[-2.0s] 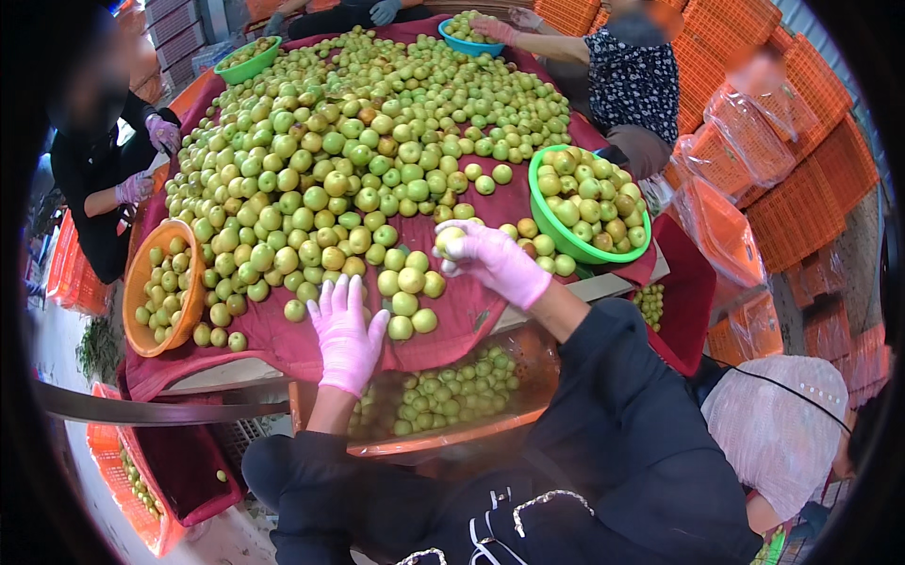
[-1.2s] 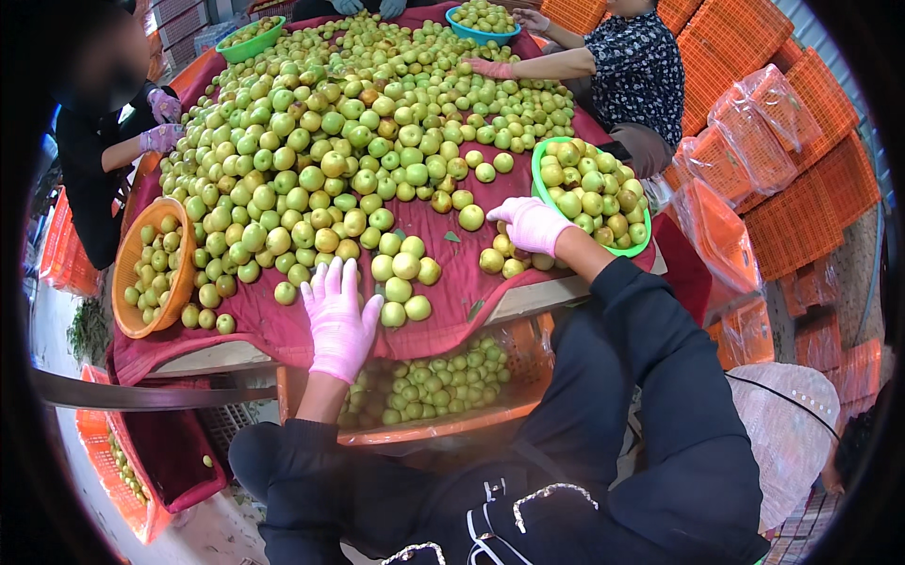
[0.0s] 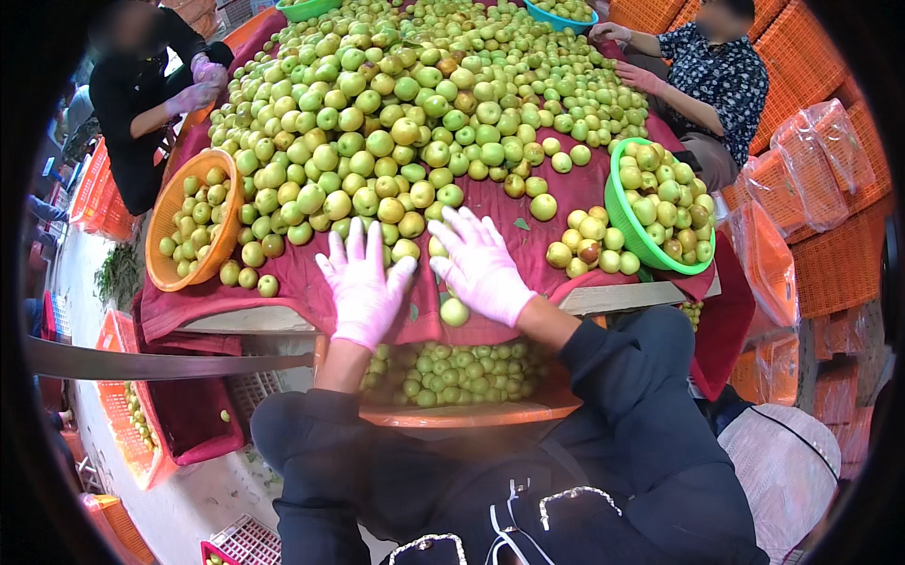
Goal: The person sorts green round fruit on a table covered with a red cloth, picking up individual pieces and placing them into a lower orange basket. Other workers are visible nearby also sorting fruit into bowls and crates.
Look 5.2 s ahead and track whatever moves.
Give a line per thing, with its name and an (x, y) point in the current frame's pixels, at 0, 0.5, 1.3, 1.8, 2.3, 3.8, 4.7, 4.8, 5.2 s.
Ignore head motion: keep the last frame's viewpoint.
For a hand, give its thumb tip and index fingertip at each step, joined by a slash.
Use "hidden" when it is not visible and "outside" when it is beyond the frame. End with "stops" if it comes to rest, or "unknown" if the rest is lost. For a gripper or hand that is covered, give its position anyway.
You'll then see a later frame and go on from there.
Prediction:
brown-patched yellow fruit: hidden hidden (444, 194) (424, 234) hidden (328, 366) hidden hidden hidden
right hand: (434, 267)/(437, 224) (449, 192)/(454, 162) (441, 213)/(431, 174) (409, 247)/(407, 214) (421, 282)/(415, 253) (494, 226)/(494, 212) (505, 223)/(507, 205) (498, 226)/(501, 203) (465, 263)/(458, 228)

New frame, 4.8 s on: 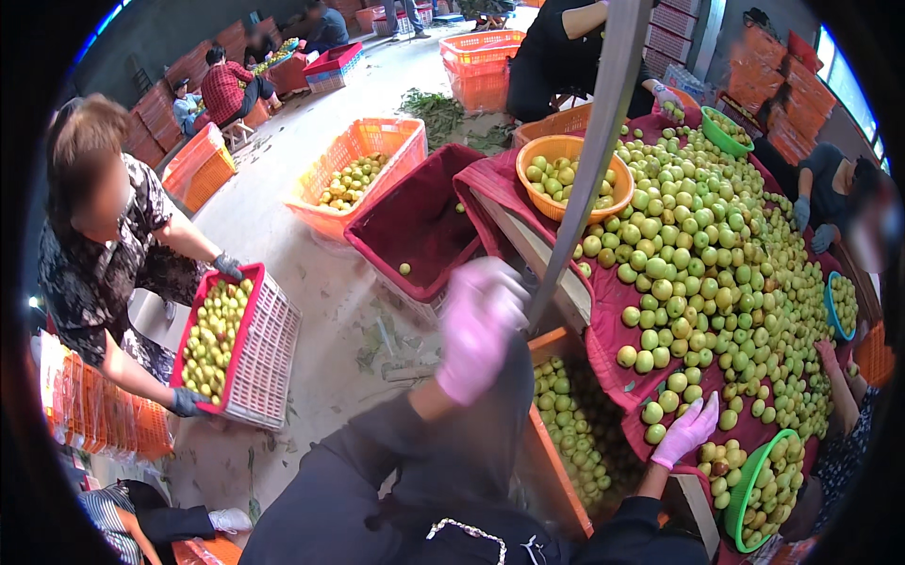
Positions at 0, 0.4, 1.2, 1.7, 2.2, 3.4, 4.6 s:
left hand: (509, 300)/(507, 274) (664, 368)/(672, 328) (646, 379)/(666, 344) (652, 363)/(654, 323) (674, 343)/(676, 316) (656, 318)/(665, 323) (668, 326)/(674, 332)
right hand: (698, 402)/(712, 392) (665, 398)/(685, 377) (613, 441)/(630, 411) (712, 299)/(725, 286) (702, 315)/(719, 303) (660, 322)/(668, 303) (754, 346)/(746, 318)

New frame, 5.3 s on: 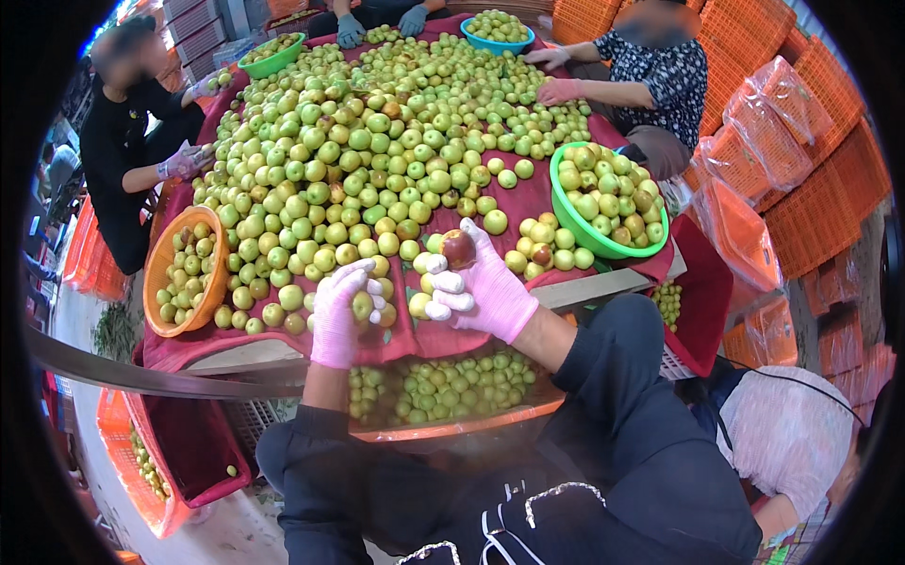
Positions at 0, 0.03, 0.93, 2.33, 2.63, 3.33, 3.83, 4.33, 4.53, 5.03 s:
dark red and yellow fruit: (458, 249) (460, 252) hidden (553, 264) stops
yellow-green round fruit: hidden hidden hidden hidden hidden hidden hidden hidden (351, 179) (391, 250)
left hand: (359, 272)/(372, 263) (360, 273)/(373, 264) (369, 274)/(386, 272) (355, 321)/(330, 292) (379, 291)/(339, 256) (367, 267)/(346, 246) (331, 263)/(345, 257) (322, 263)/(338, 252) (322, 265)/(333, 252) (298, 289)/(328, 270)
right hand: (470, 219)/(442, 265) (472, 222)/(446, 268) (543, 260)/(538, 233) (415, 307)/(411, 268) (426, 271)/(423, 249) (437, 207)/(445, 190) (335, 178)/(335, 173) (331, 180)/(336, 168) (357, 161)/(353, 173) (394, 223)/(379, 245)

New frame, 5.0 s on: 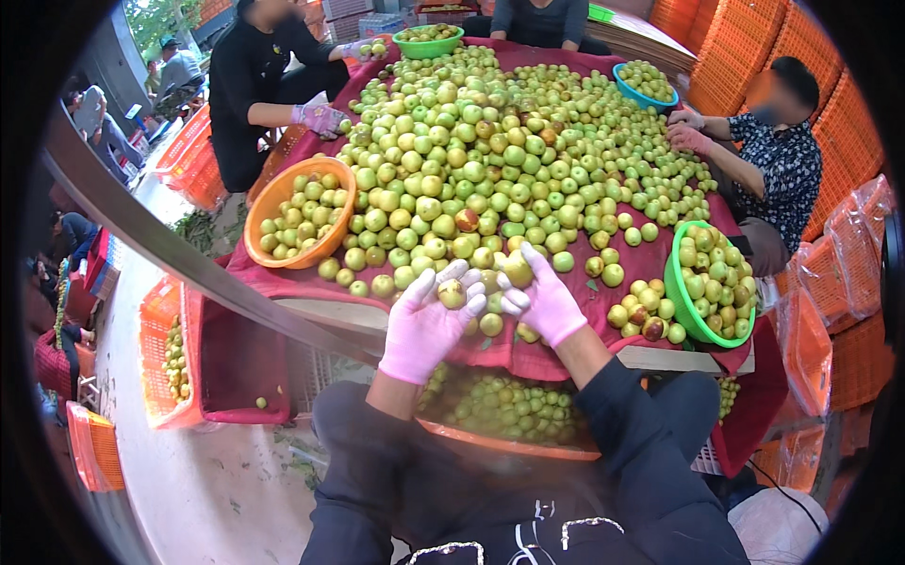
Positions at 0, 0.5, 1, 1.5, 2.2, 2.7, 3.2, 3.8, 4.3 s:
small yellowish fruit: (451, 294) (302, 407) hidden hidden hidden hidden hidden hidden hidden
yellow-green round fruit: (518, 268) (541, 286) (483, 341) (396, 364) (432, 345) (453, 333) (461, 322) (459, 313) (455, 311)
small pale green fruit: hidden hidden hidden hidden (392, 290) (240, 384) hidden hidden hidden
left hand: (427, 275)/(459, 266) (280, 393)/(292, 386) (369, 394)/(419, 385) (392, 324)/(400, 315) (416, 282)/(426, 276) (468, 301)/(479, 296) (470, 290)/(481, 285) (464, 281)/(477, 279) (463, 279)/(475, 278)
right hand: (528, 245)/(509, 260) (554, 264)/(528, 277) (482, 346)/(475, 316) (455, 307)/(454, 288) (386, 307)/(381, 282) (279, 439)/(270, 414) (479, 158)/(482, 144) (470, 181)/(474, 157) (468, 224)/(458, 205)

